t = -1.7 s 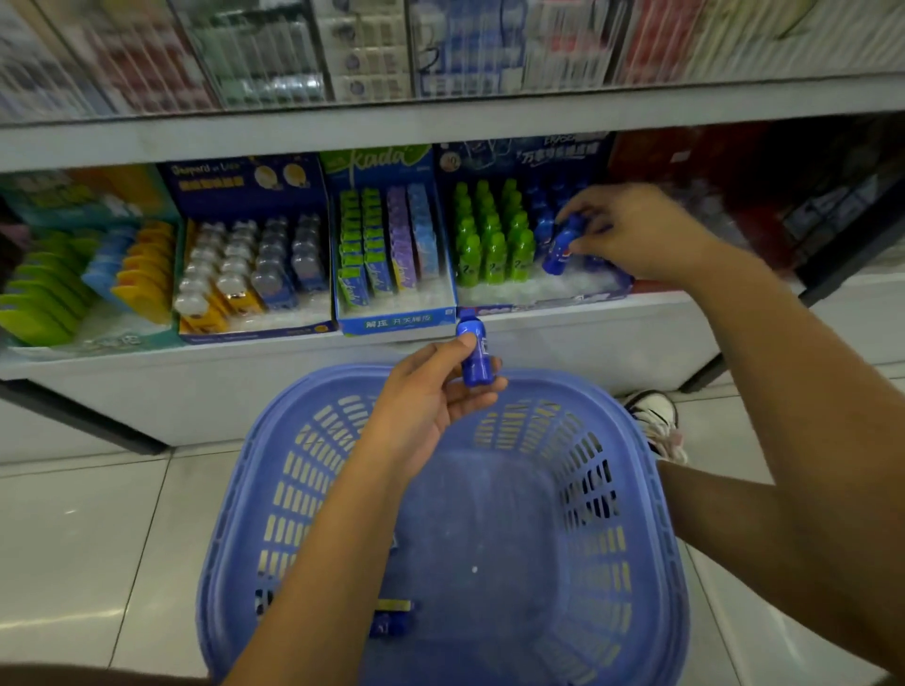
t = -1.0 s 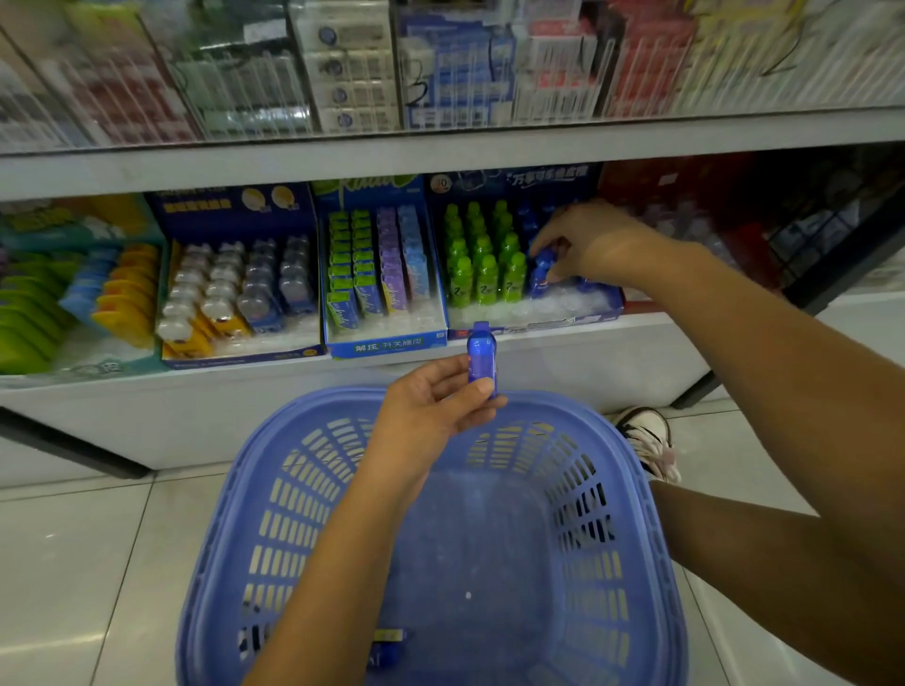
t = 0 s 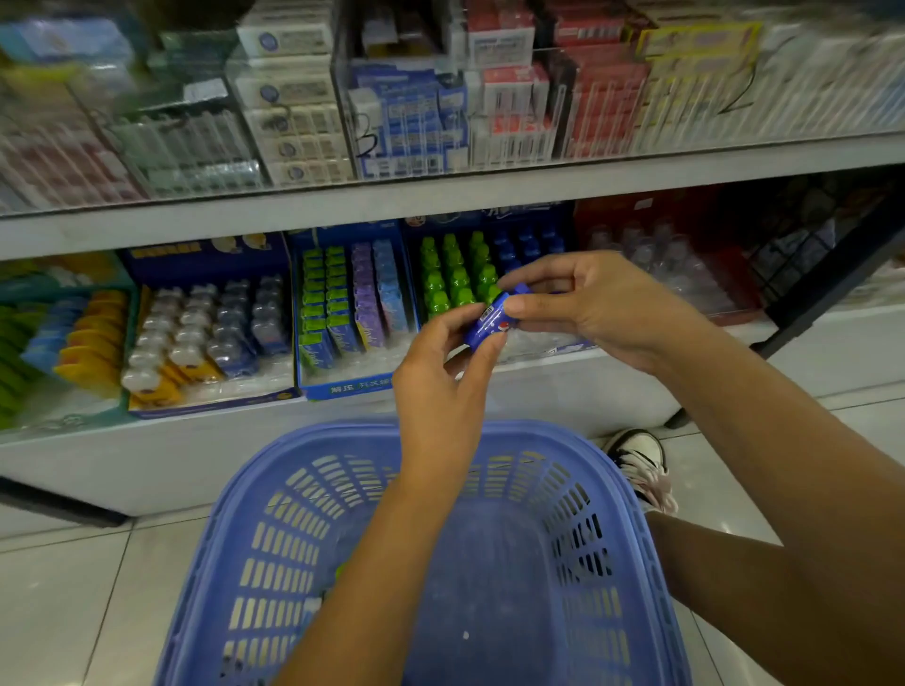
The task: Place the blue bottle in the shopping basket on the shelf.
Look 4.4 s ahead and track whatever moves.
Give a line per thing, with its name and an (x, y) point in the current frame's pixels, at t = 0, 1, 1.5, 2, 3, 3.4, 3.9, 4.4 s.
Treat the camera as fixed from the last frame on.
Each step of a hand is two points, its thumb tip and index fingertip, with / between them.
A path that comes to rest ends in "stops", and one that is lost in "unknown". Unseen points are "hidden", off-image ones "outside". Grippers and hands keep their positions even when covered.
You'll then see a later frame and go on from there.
blue mini bottle: (495, 318) (549, 297) stops
purple and yellow long box: outside outside outside (372, 684) (412, 365) (363, 334) (368, 342) (368, 342)
blue eraser with clear cap: hidden hidden (371, 610) (376, 609) (355, 444) (324, 435) (322, 414) (293, 383)
left hand: (498, 330)/(487, 304) (518, 379)/(508, 332) (355, 600)/(359, 595) (358, 604)/(354, 603) (365, 441)/(363, 445) (335, 444)/(328, 417) (305, 422)/(313, 404) (247, 393)/(280, 385)
right hand: (507, 311)/(499, 291) (543, 298)/(545, 268) (425, 588)/(428, 570) outside/(399, 662) (435, 360)/(434, 341) (375, 333)/(374, 316) (346, 385)/(343, 334) (287, 389)/(278, 349)

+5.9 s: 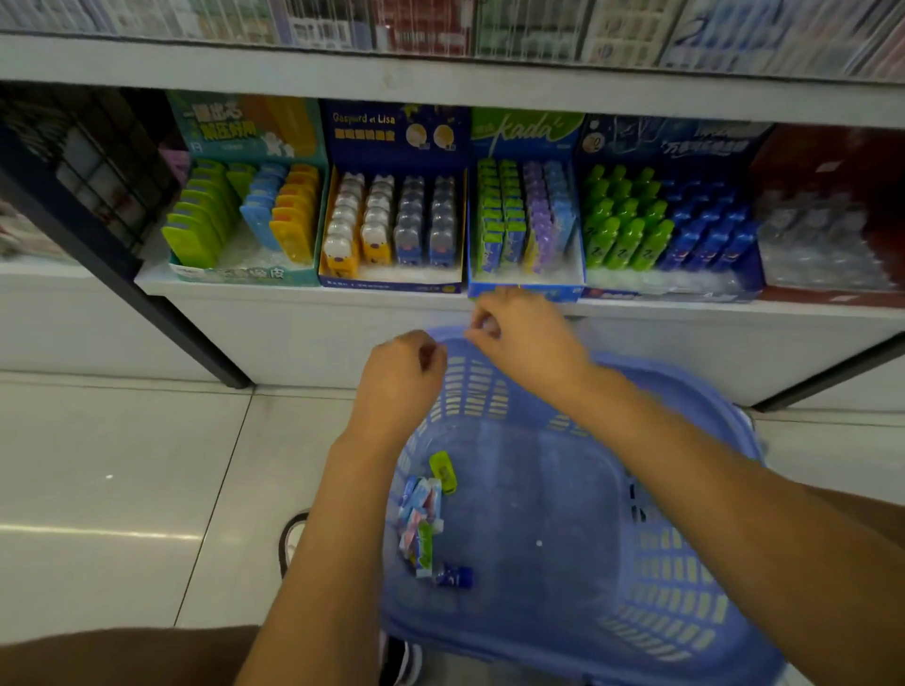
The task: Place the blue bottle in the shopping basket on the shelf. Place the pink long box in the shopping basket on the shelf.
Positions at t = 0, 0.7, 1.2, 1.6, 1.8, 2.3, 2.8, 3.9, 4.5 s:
green Kada long box: (424, 550) (424, 550) (427, 452) (449, 385) (458, 335) (468, 322) (481, 315) (520, 239) (516, 250)
pink and blue long box: (431, 498) (431, 498) (445, 477) (457, 459) (511, 352) (570, 231) (565, 241) hidden hidden
left hand: (436, 346)/(434, 359) (431, 524)/(415, 507) (411, 455)/(425, 436) (430, 366)/(437, 382) (432, 318)/(447, 344) (460, 330)/(473, 338) (476, 336)/(486, 324) (515, 323)/(501, 273) (519, 330)/(506, 269)
right hand: (468, 330)/(474, 324) (467, 507)/(461, 492) (426, 499)/(417, 493) (460, 462)/(453, 438) (520, 346)/(517, 336) (577, 224)/(585, 213) (564, 241)/(573, 216) (527, 240)/(514, 224) (516, 252)/(510, 230)

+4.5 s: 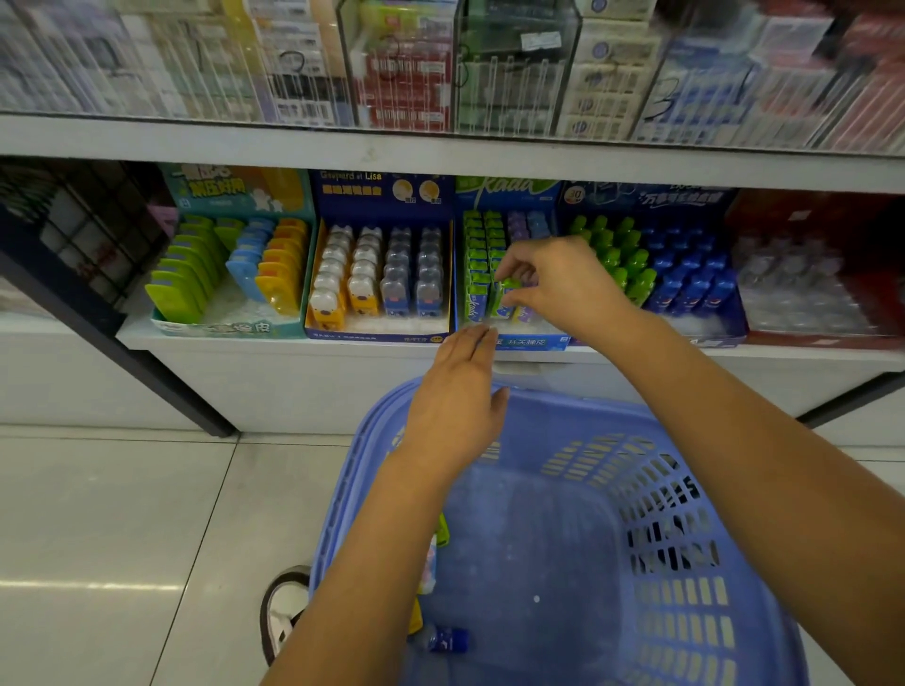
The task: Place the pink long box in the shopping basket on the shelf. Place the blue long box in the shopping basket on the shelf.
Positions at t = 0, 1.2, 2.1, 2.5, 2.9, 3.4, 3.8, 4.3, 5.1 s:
pink and blue long box: (430, 564) (434, 542) (451, 541) (533, 390) (577, 294) (556, 300) hidden hidden hidden
pink and blue long box: hidden hidden (429, 528) (460, 445) (454, 401) (473, 391) (542, 319) (555, 305) (555, 312)
left hand: (507, 377)/(493, 315) (423, 558)/(418, 561) (428, 516)/(430, 527) (468, 420)/(487, 436) (451, 375)/(486, 394) (481, 389)/(498, 367) (528, 340)/(523, 313) (519, 368)/(507, 313) unknown
right hand: (502, 299)/(496, 277) (431, 538)/(433, 534) (461, 554)/(461, 541) (528, 390)/(522, 379) (577, 283)/(579, 262) (553, 299)/(558, 276) (548, 308)/(557, 292) (556, 311)/(560, 298) (472, 553)/(455, 541)

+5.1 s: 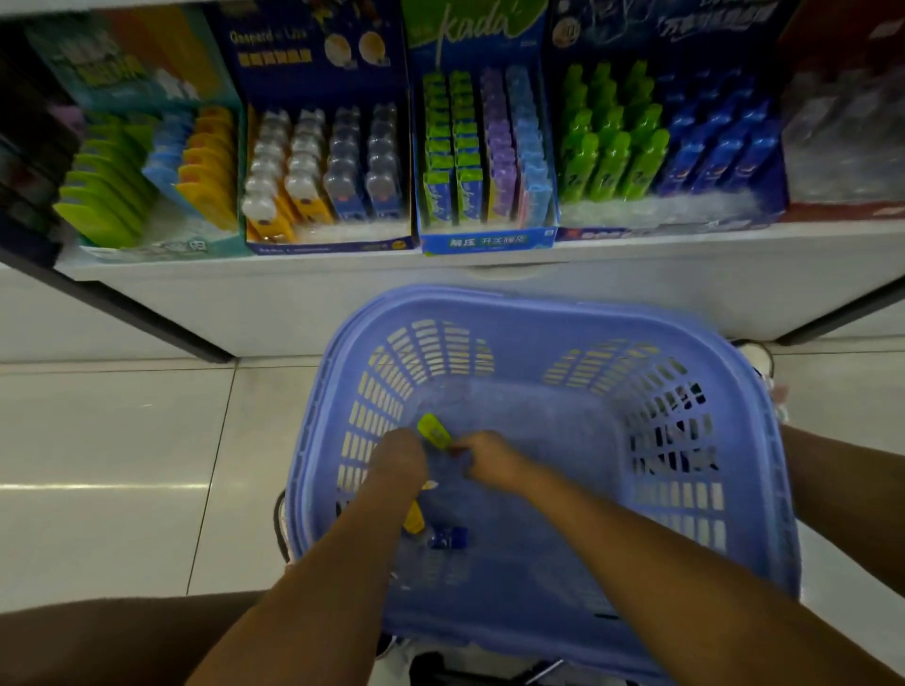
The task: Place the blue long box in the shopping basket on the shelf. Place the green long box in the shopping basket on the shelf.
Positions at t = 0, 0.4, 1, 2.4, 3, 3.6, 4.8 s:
green Kada long box: hidden hidden (425, 426) (315, 282) (349, 282) (437, 274) (471, 209)
blue eraser with clear cap: hidden hidden (442, 490) (375, 213) (382, 215) stops
right hand: (468, 464)/(452, 453) (421, 430)/(417, 461) (453, 489)/(445, 473) (392, 209)/(395, 187) (383, 199)/(388, 183) (430, 267)/(430, 235) (451, 319)/(466, 314)

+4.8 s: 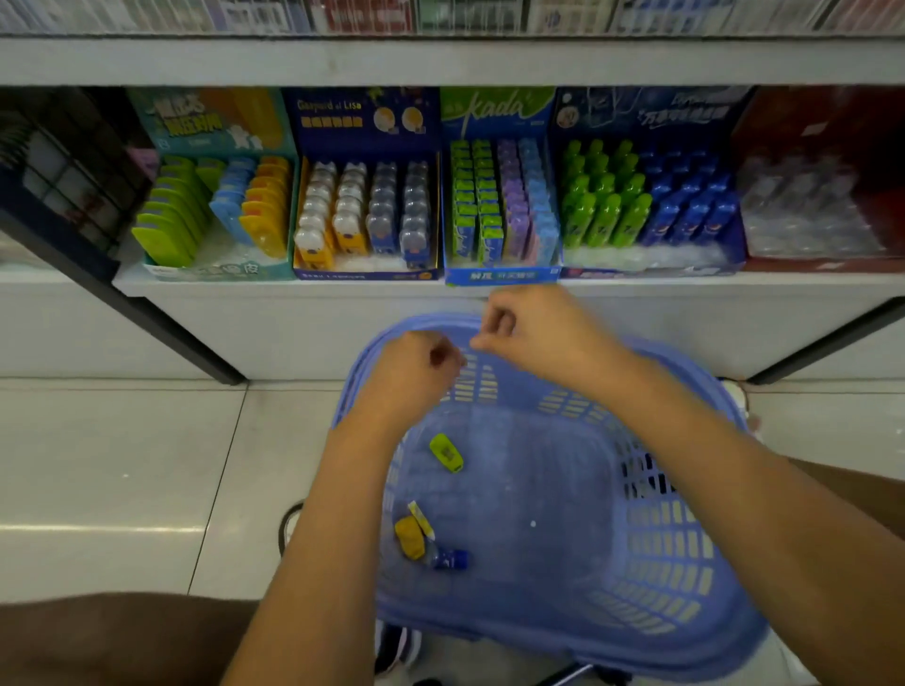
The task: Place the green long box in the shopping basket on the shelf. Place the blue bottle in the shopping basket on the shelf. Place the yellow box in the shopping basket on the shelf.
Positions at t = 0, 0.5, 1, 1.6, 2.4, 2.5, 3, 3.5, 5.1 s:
blue mini bottle: (450, 560) (444, 557) (503, 523) (589, 369) (666, 242) stops
blue eraser with clear cap: (431, 554) hidden hidden (544, 423) (567, 318) (570, 318) (544, 300) (407, 224) (381, 255)
purple and yellow long box: (421, 521) (421, 521) (421, 521) (421, 521) (421, 521) (421, 521) (421, 521) (421, 521) (438, 492)
left hand: (450, 353)/(461, 365) (422, 542)/(419, 534) (426, 541)/(424, 543) (549, 411)/(547, 420) (566, 316)/(576, 311) (562, 315)/(575, 309) (538, 307)/(543, 280) (380, 265)/(372, 246) unknown
right hand: (471, 343)/(484, 339) (454, 567)/(448, 553) (508, 530)/(493, 520) (592, 356)/(582, 350) (657, 248)/(662, 223) (656, 251)/(664, 226) (612, 248)/(624, 246) (415, 215)/(417, 198) (424, 513)/(430, 520)

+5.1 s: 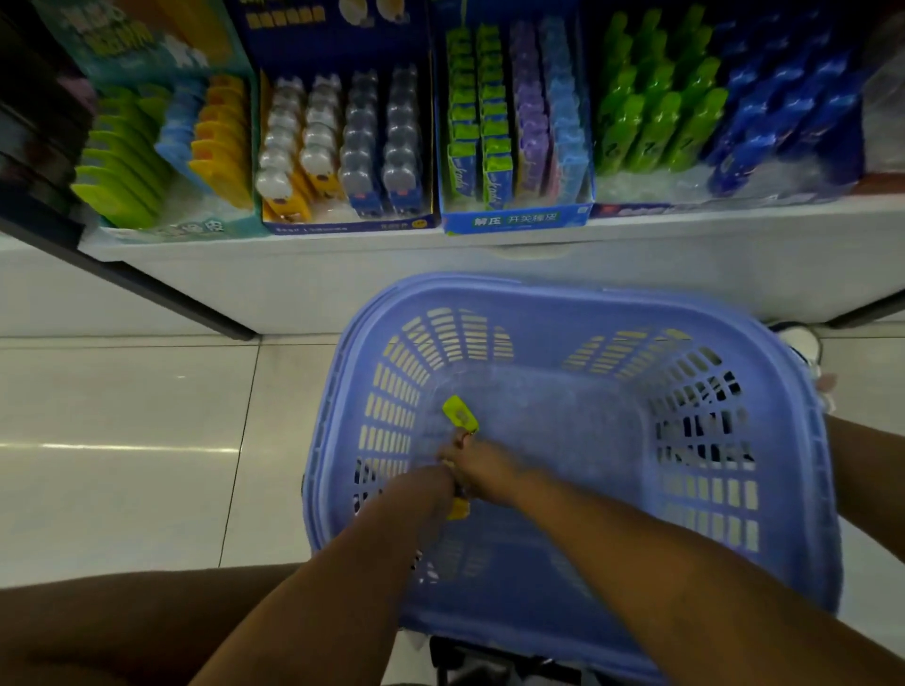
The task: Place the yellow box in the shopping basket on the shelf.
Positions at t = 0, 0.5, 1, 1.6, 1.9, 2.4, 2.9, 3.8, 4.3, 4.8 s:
purple and yellow long box: (460, 444) (509, 395) (545, 225) (540, 177) (534, 167) (532, 182) stops
yellow rounded box: (458, 508) (468, 513) (485, 335) (447, 275) (422, 260) (263, 216) (239, 185) (235, 196) (223, 196) (223, 196)
right hand: (443, 469)/(449, 476) (510, 390)/(509, 392) (545, 225)/(545, 187) (533, 179)/(539, 152) (511, 198)/(503, 134) (240, 232)/(230, 189) (222, 191)/(231, 155) (227, 177)/(223, 148) (468, 414)/(464, 384) (453, 403)/(449, 385)

